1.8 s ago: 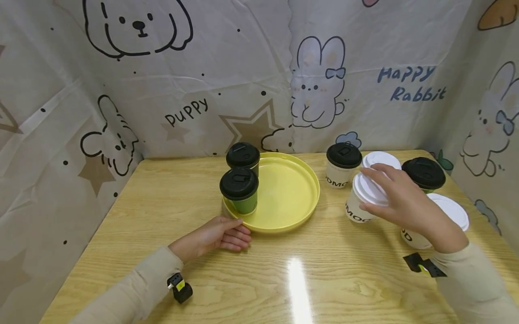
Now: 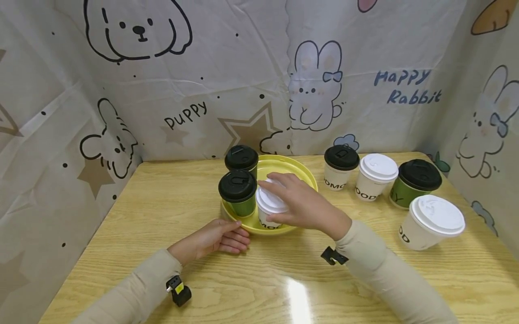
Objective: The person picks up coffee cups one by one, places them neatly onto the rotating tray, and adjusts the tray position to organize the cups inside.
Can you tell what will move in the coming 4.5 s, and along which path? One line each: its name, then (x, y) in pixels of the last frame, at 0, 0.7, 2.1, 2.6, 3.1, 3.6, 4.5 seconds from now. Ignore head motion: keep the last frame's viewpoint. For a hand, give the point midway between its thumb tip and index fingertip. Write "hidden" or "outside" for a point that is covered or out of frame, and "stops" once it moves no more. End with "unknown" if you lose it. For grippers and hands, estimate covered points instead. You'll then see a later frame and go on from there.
right hand: (258, 200) (255, 200) (257, 200) (272, 193) (292, 195) (303, 203) (301, 211)

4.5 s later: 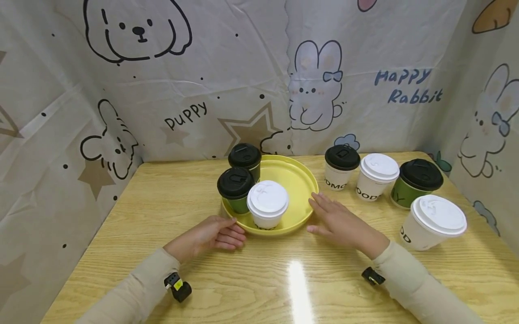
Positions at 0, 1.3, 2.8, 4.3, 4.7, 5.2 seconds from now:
white cup with white lid: (268, 204) (253, 202) (240, 195) (239, 193) (237, 188) (235, 181)
green cup with black lid: (235, 190) (233, 178) (238, 165) (239, 164) (245, 163) (251, 162)
black cup with black lid: (246, 161) (256, 159) (267, 159) (269, 159) (275, 159) (282, 160)
left hand: (236, 224) (241, 228) (233, 221) (251, 232) (243, 227) (233, 222)
right hand: (301, 211) (301, 210) (296, 229) (304, 206) unknown

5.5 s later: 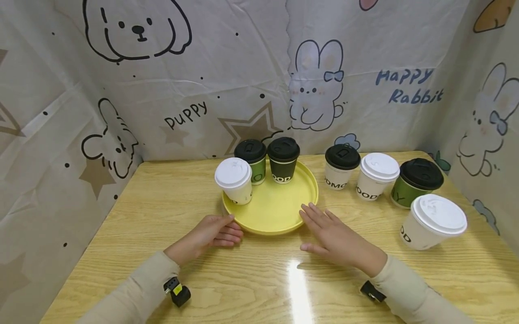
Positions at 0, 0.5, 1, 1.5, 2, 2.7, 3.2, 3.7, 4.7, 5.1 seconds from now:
white cup with white lid: (432, 221) (432, 221) (432, 221) (432, 221) (432, 221) (432, 221) (432, 221) (429, 222) (413, 220) (379, 203)
left hand: (234, 221) (245, 229) (245, 229) (240, 227) stops

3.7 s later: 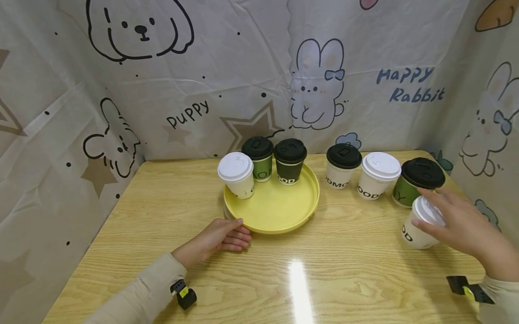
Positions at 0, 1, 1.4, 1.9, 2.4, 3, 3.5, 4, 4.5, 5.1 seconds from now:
white cup with white lid: (431, 221) (414, 218) (380, 201) (325, 192) (292, 180) (271, 177) stops
right hand: (402, 203) (391, 203) (361, 190) (308, 182) (275, 175) (254, 172) stops

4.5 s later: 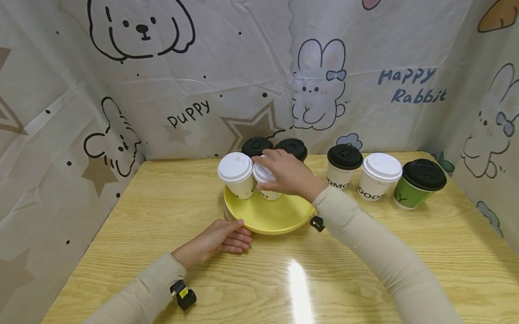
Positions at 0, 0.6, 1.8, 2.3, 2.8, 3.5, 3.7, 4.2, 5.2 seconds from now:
right hand: (250, 173) (250, 173) (279, 163) (325, 156) (373, 160) (400, 169) stops

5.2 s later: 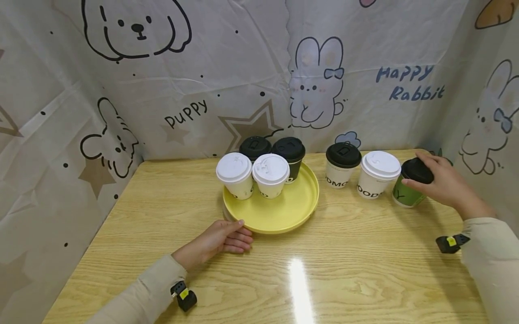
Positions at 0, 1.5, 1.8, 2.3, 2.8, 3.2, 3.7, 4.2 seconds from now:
green cup with black lid: (415, 183) (378, 187) (343, 190) (293, 194) (269, 195) (253, 197) (248, 197) (246, 198)
right hand: (398, 165) (359, 180) (326, 186) (277, 193) (255, 196) (239, 199) (232, 198) (230, 199)

